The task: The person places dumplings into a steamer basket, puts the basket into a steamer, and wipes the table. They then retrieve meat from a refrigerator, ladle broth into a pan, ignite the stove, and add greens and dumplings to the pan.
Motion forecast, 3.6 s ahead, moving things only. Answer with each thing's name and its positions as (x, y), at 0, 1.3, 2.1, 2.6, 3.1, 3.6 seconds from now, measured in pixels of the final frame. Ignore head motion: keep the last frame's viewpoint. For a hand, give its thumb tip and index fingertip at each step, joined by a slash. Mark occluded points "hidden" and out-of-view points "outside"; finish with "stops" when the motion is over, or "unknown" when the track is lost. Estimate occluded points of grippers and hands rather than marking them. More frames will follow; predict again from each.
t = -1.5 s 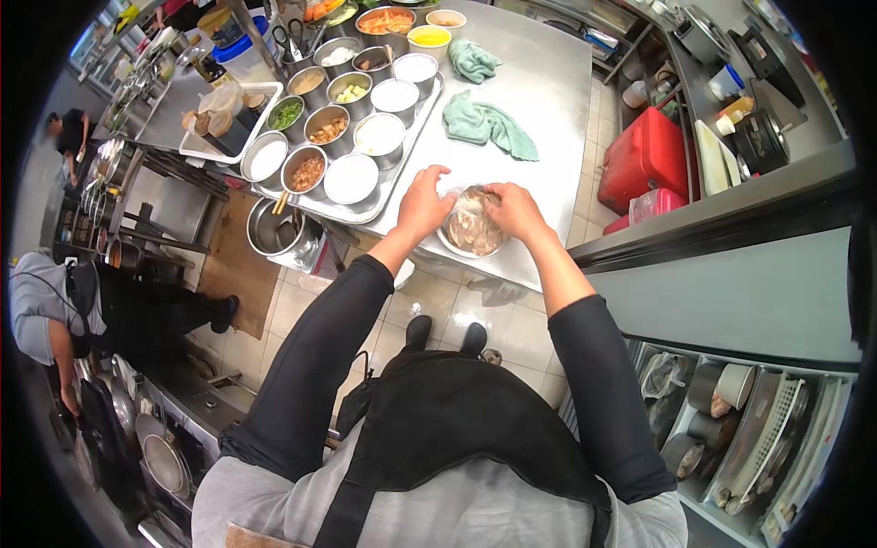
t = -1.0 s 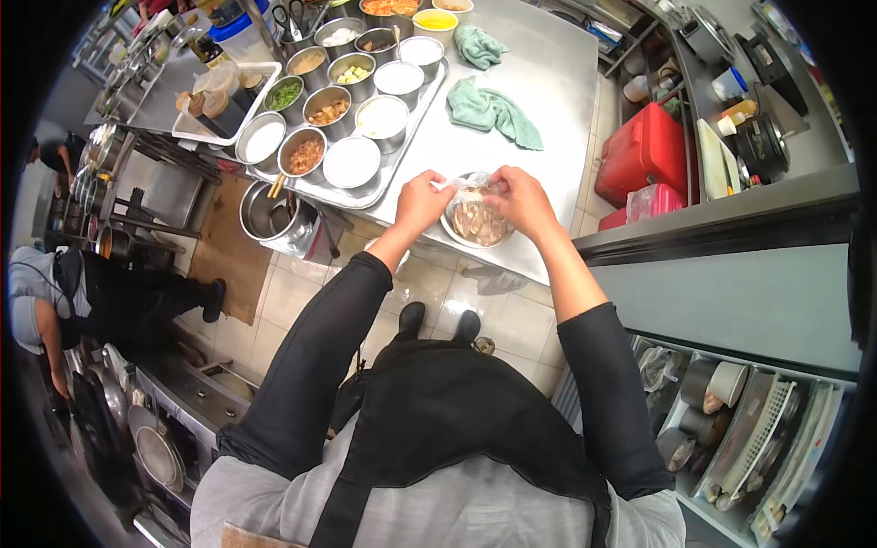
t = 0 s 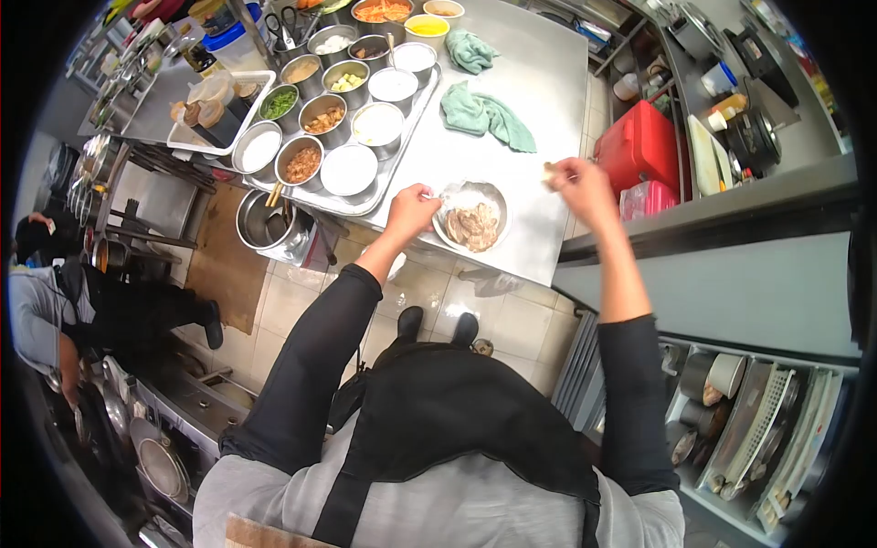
steel bowl of sliced meat: (470, 216) (471, 217) (598, 180) (592, 178) (510, 200) (506, 196)
clear plastic wrap: (454, 203) (459, 202) (587, 172) (604, 169) (512, 192) (531, 168)
steel refrigerator door: (719, 288) (733, 467) (762, 398) stops
small ginger slice: (550, 175) (587, 398) (707, 293) (741, 250) stops
left hand: (439, 200)/(433, 193) (440, 198)/(433, 196) (583, 185)/(574, 176) (575, 170)/(568, 169) (481, 193)/(474, 183) (509, 183)/(498, 169)
right hand: (557, 174)/(561, 169) (602, 402)/(607, 404) (751, 245)/(747, 244) (629, 161)/(625, 146) (507, 160)/(508, 163) (529, 143)/(530, 150)

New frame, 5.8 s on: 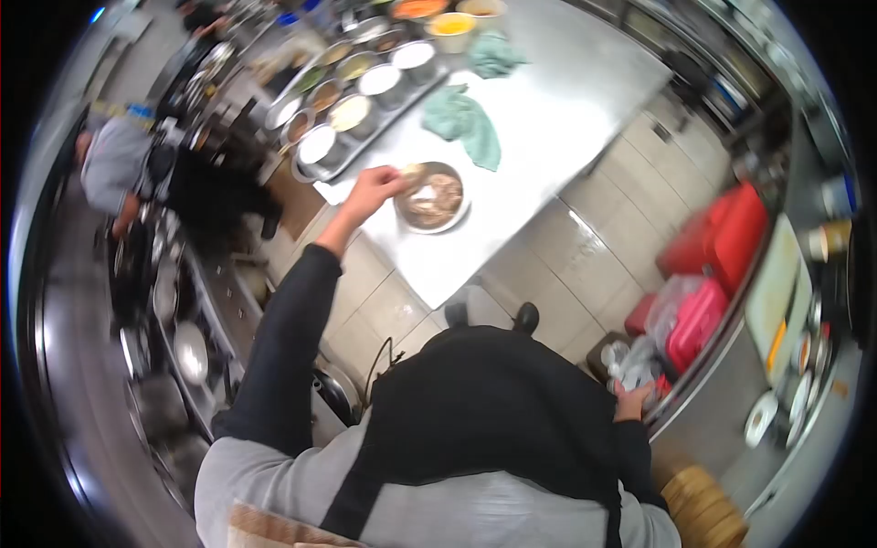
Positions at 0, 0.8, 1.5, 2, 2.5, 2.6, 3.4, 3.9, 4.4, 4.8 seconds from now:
steel bowl of sliced meat: (432, 197) (430, 187) (432, 182) (540, 212) (575, 431) (537, 470) (250, 475) (185, 508) (241, 545) hidden
small ginger slice: (411, 173) (420, 188) (724, 377) (782, 425) hidden hidden hidden hidden hidden hidden
left hand: (407, 178)/(401, 182) (401, 187)/(399, 179) (412, 191)/(405, 180) (525, 211)/(518, 189) (579, 420)/(590, 408) (542, 466)/(554, 458) outside outside outside outside
right hand: (641, 367)/(633, 368) (447, 189)/(454, 176) (723, 371)/(721, 368) (721, 371)/(717, 373) (550, 489)/(555, 481) (506, 515)/(511, 511) (228, 469)/(228, 469) (171, 506)/(172, 505) (222, 539)/(223, 537) (239, 495)/(239, 491)

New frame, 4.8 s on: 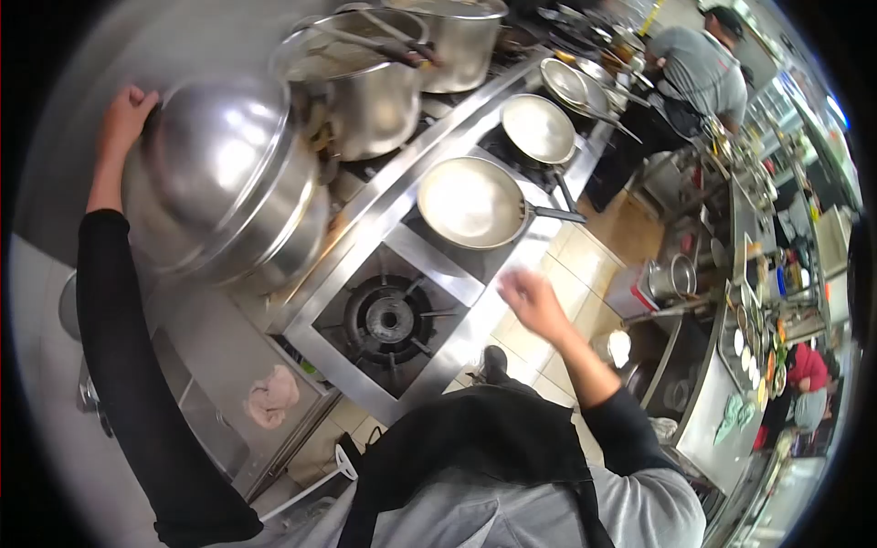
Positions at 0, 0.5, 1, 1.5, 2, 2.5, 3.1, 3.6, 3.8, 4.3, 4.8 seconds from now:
long steel ladle with wooden handle: (393, 30) (393, 30) (393, 30) (395, 25) (503, 37) (542, 8) (465, 34) (455, 25) (443, 26) (439, 27) (469, 6)
large steel pan with black handle: (471, 203) (471, 203) (471, 203) (490, 191) (587, 144) (522, 181) (641, 161) stops
left hand: (150, 87)/(133, 97) (489, 121)/(474, 109) (413, 42)/(379, 45) (447, 38)/(420, 30) (594, 86)/(584, 89) (563, 216)/(574, 221) (604, 241)/(573, 242) unknown
right hand: (506, 293)/(512, 292) (600, 404)/(604, 404) (578, 219)/(572, 195) (585, 228)/(576, 210) (616, 104)/(591, 99) (631, 57)/(614, 47) (558, 36)/(553, 36) (559, 32)/(539, 22) (543, 37)/(525, 21) (505, 19)/(516, 19) outside

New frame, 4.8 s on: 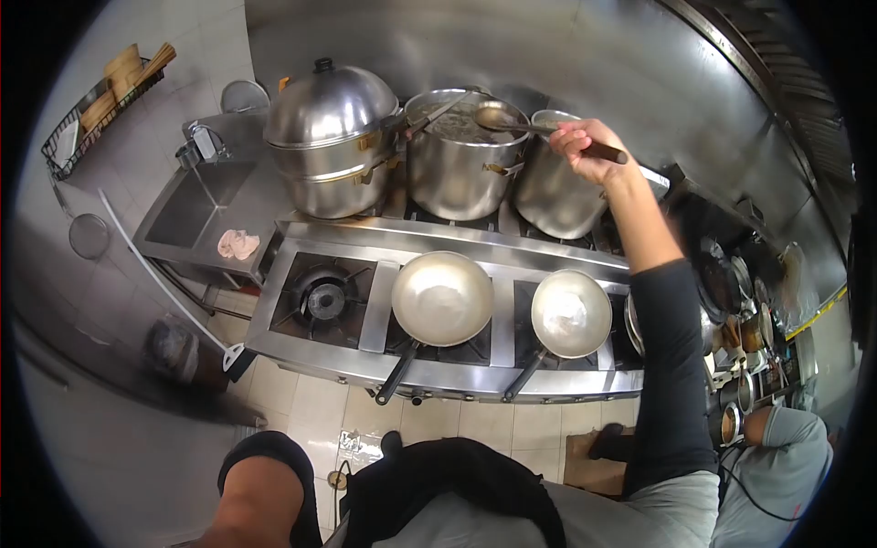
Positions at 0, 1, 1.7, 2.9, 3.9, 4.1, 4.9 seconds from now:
long steel ladle with wooden handle: (534, 130) (485, 325) (522, 126) (514, 289) (532, 200) (522, 123) (521, 123)
right hand: (560, 120)/(567, 126) (501, 398)/(512, 377) (552, 158)/(551, 157) (551, 308)/(550, 306) (576, 263)/(558, 237) (562, 170)/(556, 144) (545, 106)/(548, 111)

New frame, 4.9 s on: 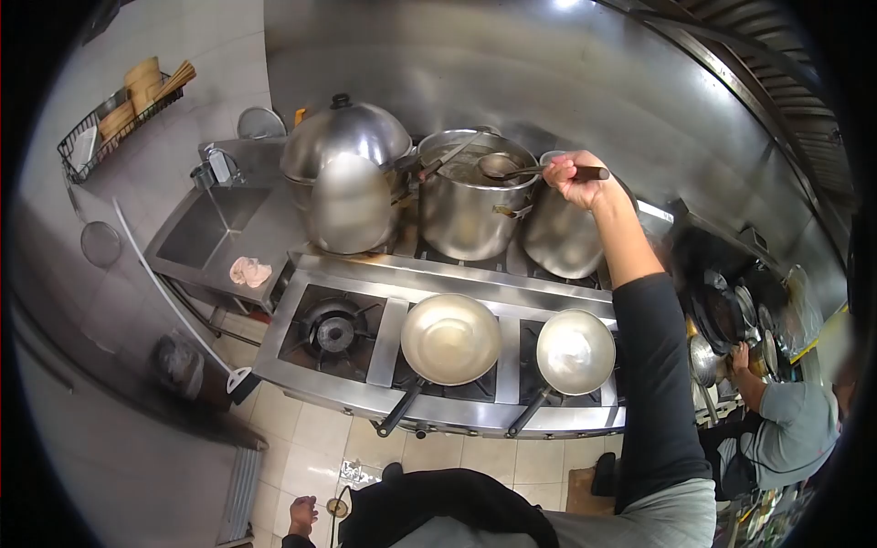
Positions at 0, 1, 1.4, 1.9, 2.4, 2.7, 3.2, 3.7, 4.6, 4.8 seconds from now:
long steel ladle with wooden handle: (530, 170) (497, 369) (513, 323) (520, 177) (521, 176) (544, 179) (511, 334) (506, 367) (518, 179) (532, 171)
left hand: (314, 495)/(312, 495) (383, 420)/(386, 417) (371, 421)/(371, 415) (330, 451)/(328, 446) (319, 465)/(317, 462) (329, 454)/(326, 449) (334, 451)/(333, 448) (333, 448)/(335, 446) (319, 501)/(321, 501) (315, 503)/(315, 504)
right hand: (554, 154)/(556, 160) (514, 424)/(520, 396) (537, 383)/(526, 367) (542, 197)/(543, 201) (548, 160)/(554, 165) (583, 172)/(587, 176) (555, 353)/(547, 353) (517, 420)/(514, 425) (552, 214)/(551, 217) (548, 203)/(552, 209)

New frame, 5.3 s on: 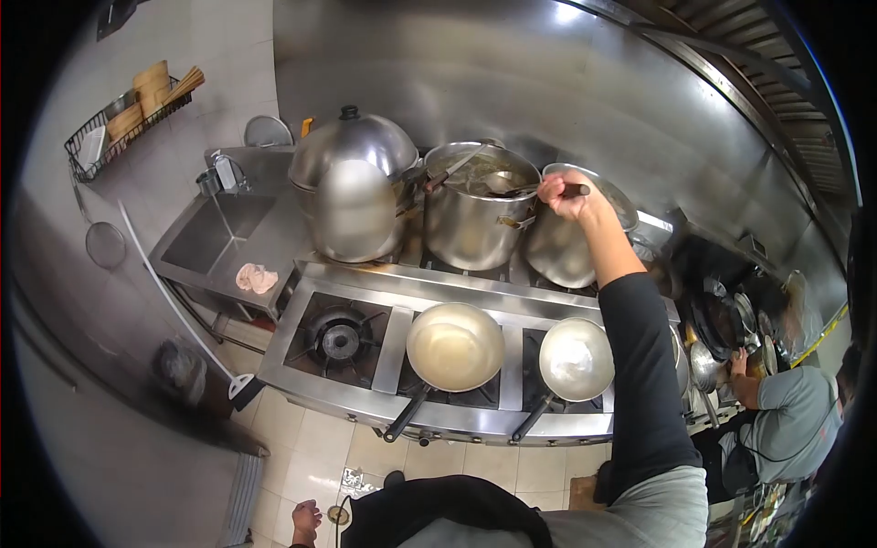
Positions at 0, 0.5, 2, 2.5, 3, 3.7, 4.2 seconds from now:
long steel ladle with wooden handle: (526, 188) (542, 212) (486, 368) (478, 368) (327, 284) (497, 145) hidden
left hand: (312, 499)/(314, 498) (314, 482)/(316, 483) (313, 478)/(314, 478) (313, 501)/(315, 500) (284, 453)/(287, 454) (264, 476)/(269, 481) (260, 456)/(264, 459)
right hand: (543, 172)/(553, 176) (587, 210)/(589, 221) (495, 422)/(502, 399) (500, 405)/(496, 397) (363, 306)/(360, 307) (478, 170)/(502, 167) (491, 182)/(504, 191)

